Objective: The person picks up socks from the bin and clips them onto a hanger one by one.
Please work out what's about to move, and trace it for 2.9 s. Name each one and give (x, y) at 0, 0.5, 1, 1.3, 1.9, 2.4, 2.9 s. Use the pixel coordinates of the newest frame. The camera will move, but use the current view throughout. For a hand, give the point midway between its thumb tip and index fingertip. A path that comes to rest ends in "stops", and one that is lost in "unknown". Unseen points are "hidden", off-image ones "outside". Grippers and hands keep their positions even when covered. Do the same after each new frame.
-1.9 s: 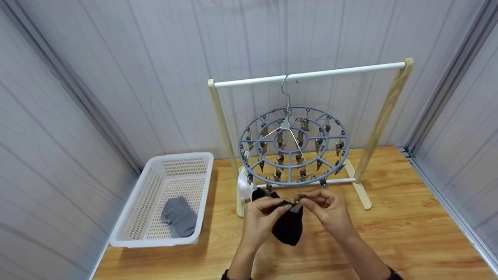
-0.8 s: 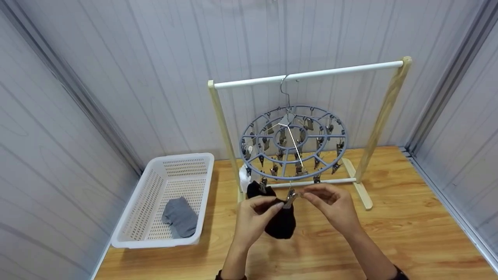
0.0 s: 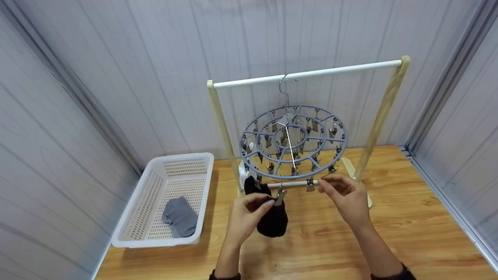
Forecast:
black sock: (272, 220) (270, 220) (272, 217) (277, 212) (284, 206) stops
left hand: (270, 199) (268, 199) (266, 199) (266, 200) (256, 199) (230, 193) (212, 183)
right hand: (319, 180) (311, 180) (304, 184) stops

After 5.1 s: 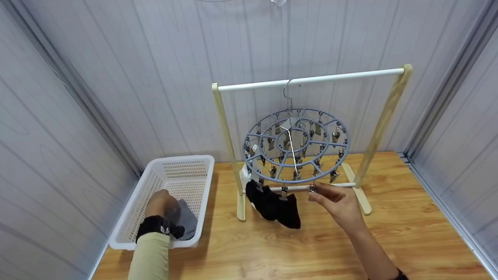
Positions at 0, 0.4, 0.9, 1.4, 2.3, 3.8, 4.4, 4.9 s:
gray sock: (184, 218) (183, 217) (181, 216) (181, 215) (182, 209) (205, 203) (244, 213) (260, 217)
left hand: (171, 206) (169, 206) (170, 201) (173, 201) (172, 192) (203, 191) (231, 194) (252, 197)

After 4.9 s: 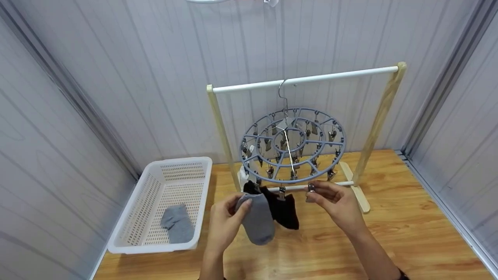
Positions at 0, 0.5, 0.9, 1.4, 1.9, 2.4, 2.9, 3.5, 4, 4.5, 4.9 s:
gray sock: (258, 218) (275, 223) (282, 224) (287, 226) (290, 227) (291, 226) (293, 227) (293, 228) (292, 228) (289, 227) (285, 225)
left hand: (249, 198) (272, 205) (279, 208) (285, 209) (286, 209) (288, 210) (290, 211) (289, 210) (288, 208) (287, 207) (283, 205)
right hand: (307, 188) (306, 188) (303, 190) (302, 193) (302, 195) (304, 196) (301, 198) (301, 198) (299, 200) (297, 200) (294, 197)

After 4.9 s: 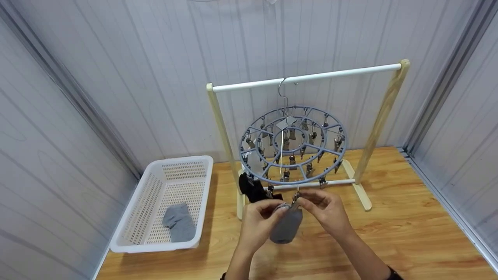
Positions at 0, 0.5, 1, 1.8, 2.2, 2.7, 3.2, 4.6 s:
gray sock: (286, 224) (277, 221) (268, 219) (263, 219) (263, 219) (266, 217) (272, 214) (285, 211)
left hand: (285, 204) (274, 202) (264, 199) (256, 199) (257, 200) (258, 202) (260, 203) (231, 199)
right hand: (296, 196) (305, 191) (317, 185) (311, 184) (304, 187) (304, 190) (304, 190) (308, 187)

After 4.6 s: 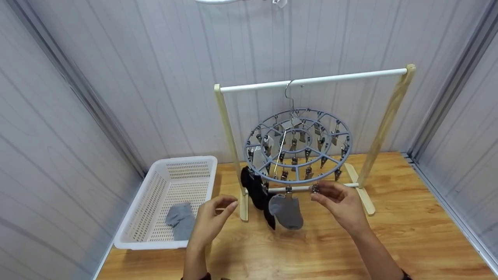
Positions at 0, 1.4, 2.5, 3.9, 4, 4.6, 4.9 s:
left hand: (235, 199) (194, 186) (184, 196) (179, 202) (179, 202) (176, 202) (178, 206)

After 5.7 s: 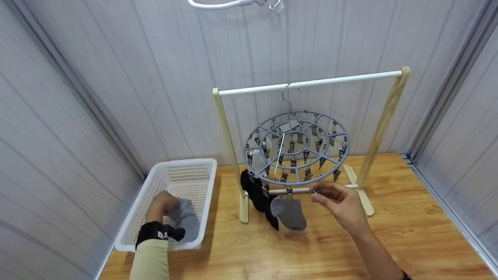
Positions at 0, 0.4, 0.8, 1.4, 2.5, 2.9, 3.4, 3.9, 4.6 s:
gray sock: (185, 218) (184, 213) (182, 205) (181, 190) (212, 197) (228, 206) (259, 215) (270, 218) (282, 220)
left hand: (173, 203) (173, 194) (169, 186) (169, 174) (200, 181) (220, 191) (250, 199) (264, 202) (277, 203)

